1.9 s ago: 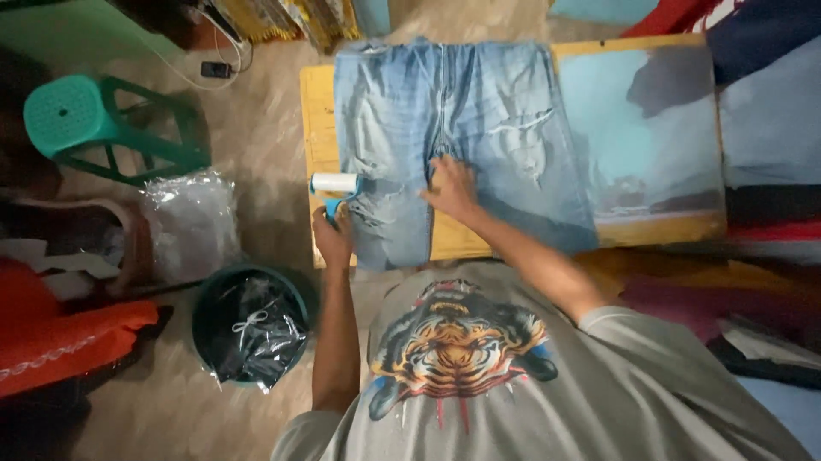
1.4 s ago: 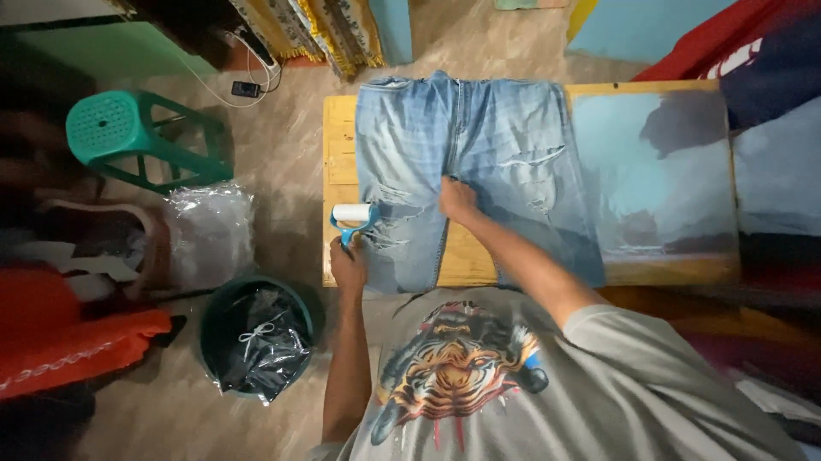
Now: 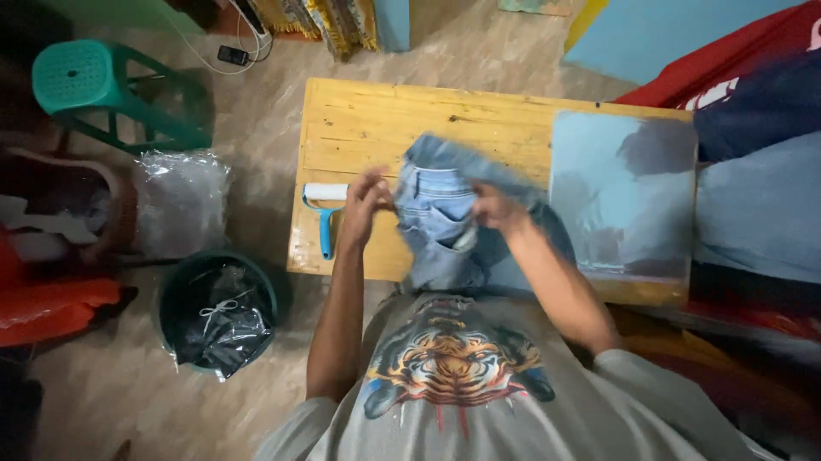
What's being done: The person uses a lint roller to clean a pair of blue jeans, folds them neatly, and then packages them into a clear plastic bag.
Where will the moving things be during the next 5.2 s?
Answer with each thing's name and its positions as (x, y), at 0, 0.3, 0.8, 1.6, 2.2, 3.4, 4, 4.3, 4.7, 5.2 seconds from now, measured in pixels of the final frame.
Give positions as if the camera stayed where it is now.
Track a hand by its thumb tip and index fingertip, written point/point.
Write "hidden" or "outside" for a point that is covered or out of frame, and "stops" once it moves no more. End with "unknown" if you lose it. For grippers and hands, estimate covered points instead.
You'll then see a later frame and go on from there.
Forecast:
light blue jeans: (455, 218) (472, 244) (467, 199) (452, 177) (447, 178) (445, 197) (447, 201) (446, 200) (449, 202) (444, 193)
left hand: (384, 184)/(388, 168) (417, 181)/(432, 172) (365, 209)/(362, 207) (411, 205)/(384, 195) (379, 179)/(366, 176) (379, 231)/(365, 224) (386, 202)/(361, 189) (376, 168)/(350, 159) (377, 144)/(348, 134) (373, 93)/(358, 94)
right hand: (470, 217)/(455, 191) (512, 205)/(506, 178) (554, 162)/(558, 138) (471, 215)/(485, 239) (532, 206)/(526, 214) (521, 257)/(532, 260) (522, 202)/(540, 198) (532, 179)/(531, 183) (561, 166)/(570, 161) (542, 121)/(537, 127)

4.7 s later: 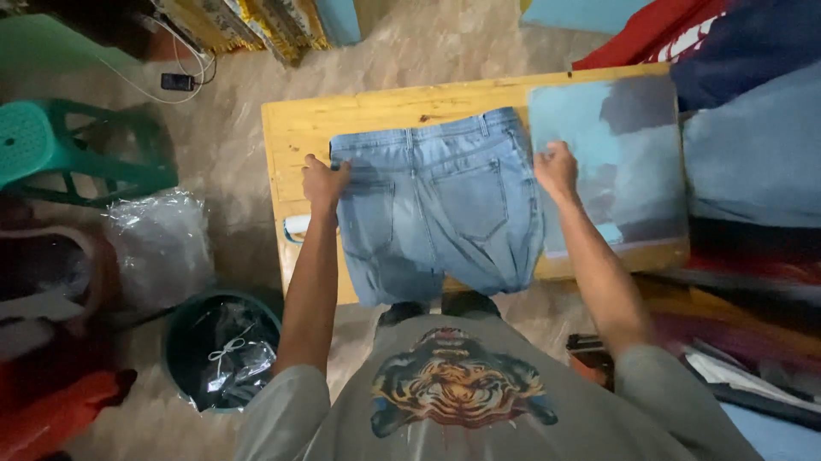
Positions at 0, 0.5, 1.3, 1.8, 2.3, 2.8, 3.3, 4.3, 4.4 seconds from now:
light blue jeans: (434, 207) (426, 200) (423, 178) stops
lint roller with blue handle: (296, 230) (296, 230) (296, 230) (296, 230) (305, 237) (294, 217) (351, 219) (377, 183) (400, 189)
left hand: (348, 166)/(316, 161) (333, 116)/(317, 119) (406, 154)/(386, 133) (391, 163)/(365, 138) (324, 241)/(286, 238) (304, 237)/(284, 218) (332, 238)/(336, 215) (355, 202)/(364, 177) (378, 204)/(388, 181)
right hand: (540, 153)/(548, 146) (513, 109)/(509, 115) (457, 146)/(478, 116) (452, 166)/(460, 135) (474, 186)/(491, 161) (446, 202)/(454, 178) (433, 203)/(429, 190) (469, 176)/(470, 163) (467, 152)/(464, 137)

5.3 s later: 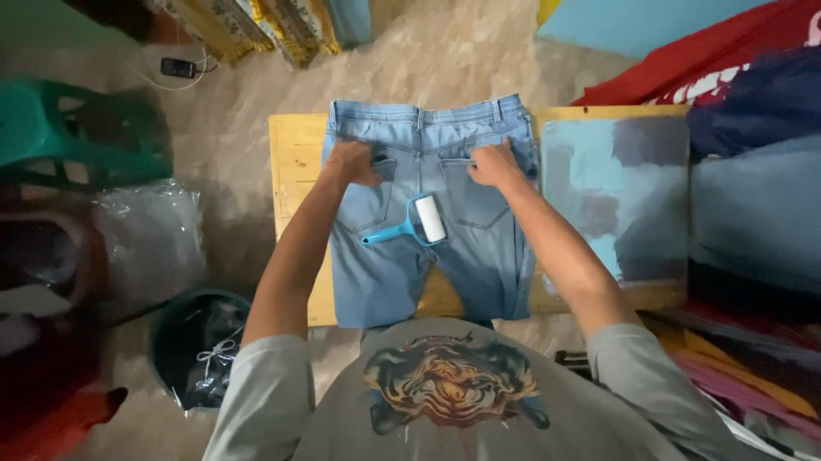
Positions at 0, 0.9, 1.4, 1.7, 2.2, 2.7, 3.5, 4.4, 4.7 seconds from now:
light blue jeans: (430, 190) (430, 190) (430, 190) (430, 190) (430, 190) (438, 207) (437, 226) (456, 255) (459, 257)
left hand: (381, 179)/(366, 168) (382, 187)/(358, 171) (365, 163)/(353, 129) (373, 190)/(363, 161) (355, 211)/(338, 187) (352, 227)/(337, 204) (461, 298)/(452, 300) (451, 319)/(434, 315) (423, 315)/(412, 305)
right hand: (468, 167)/(478, 171) (460, 182)/(475, 174) (484, 152)/(491, 131) (482, 186)/(496, 155) (510, 224)/(544, 203) (525, 244)/(530, 254) (526, 300)/(535, 291) (554, 320)/(556, 310) (523, 306)/(525, 293)

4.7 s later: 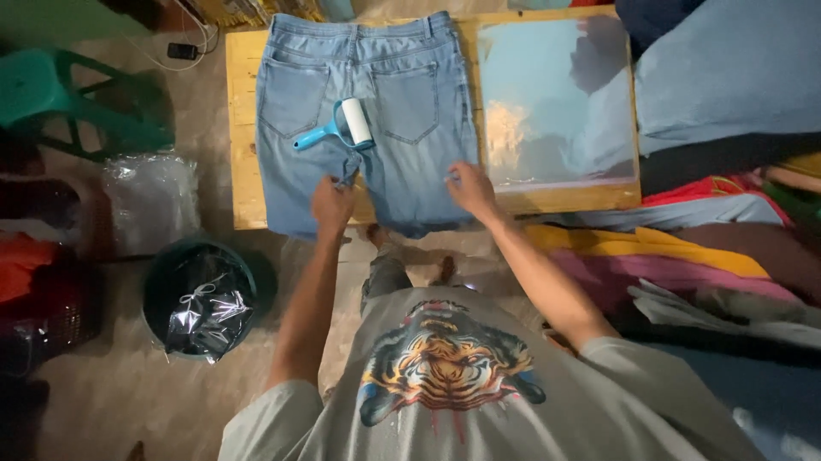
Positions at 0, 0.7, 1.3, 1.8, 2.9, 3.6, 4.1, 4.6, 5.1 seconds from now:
light blue jeans: (378, 131) (368, 111) (357, 102) (357, 102) (357, 102) (374, 127) (382, 128) (395, 134) (402, 144)
lint roller with blue handle: (341, 127) (341, 127) (342, 130) (324, 66) (232, 70) (249, 89) (265, 117) (265, 126) (265, 126)
left hand: (345, 187)/(337, 182) (264, 159)/(258, 160) (323, 149)/(320, 130) (311, 88)/(307, 65) (234, 88)/(221, 81) (244, 105)/(233, 97) (270, 139)/(255, 129) (300, 142)/(266, 127) (321, 132)/(295, 132)
right hand: (445, 181)/(449, 172) (334, 174)/(341, 185) (375, 89)/(385, 68) (405, 58)/(417, 28) (417, 70)/(435, 46) (366, 158)/(380, 162) (385, 165)/(401, 165) (447, 106)/(456, 96) (474, 95)/(492, 85)

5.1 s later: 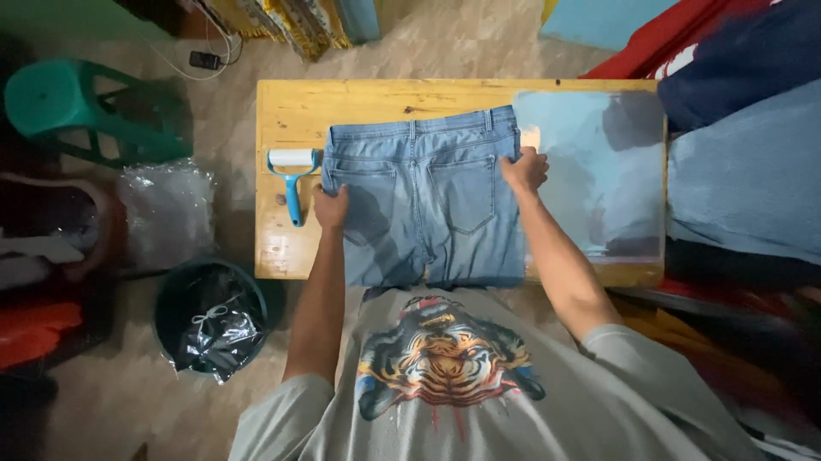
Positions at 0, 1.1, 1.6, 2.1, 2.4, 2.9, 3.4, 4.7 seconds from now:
light blue jeans: (426, 202) (444, 199) (434, 206) (410, 290) (404, 367) (416, 295) (427, 178) (424, 180)
left hand: (346, 185)/(319, 182) (390, 157)/(378, 135) (387, 202)/(387, 158) (366, 272)/(355, 262) (373, 411)/(345, 374) (365, 275)/(357, 240) (396, 180)/(357, 177) (382, 189)/(378, 192)
right hand: (504, 160)/(523, 151) (468, 159)/(463, 152) (484, 163)/(477, 152) (467, 262)/(468, 242) (481, 318)/(484, 304) (491, 249)/(492, 231) (465, 181)/(495, 168) (462, 205)/(468, 204)

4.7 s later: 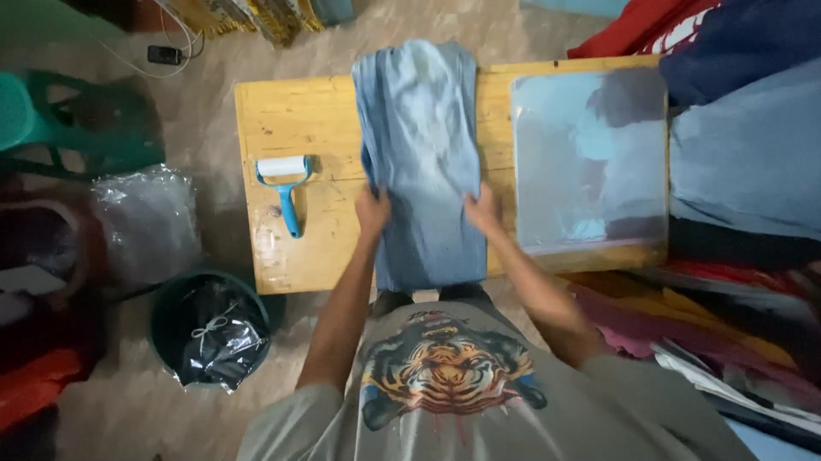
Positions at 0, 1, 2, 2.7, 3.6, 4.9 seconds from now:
left hand: (381, 187)/(377, 189) (396, 209)/(402, 194) (395, 224)/(397, 219) (407, 253)/(417, 245) (414, 218)/(394, 210) (436, 214)/(443, 194)
right hand: (465, 195)/(470, 193) (461, 224)/(483, 196) (476, 227)/(468, 222) (478, 256)/(472, 252) (456, 233)/(475, 233) (463, 248)/(485, 238)

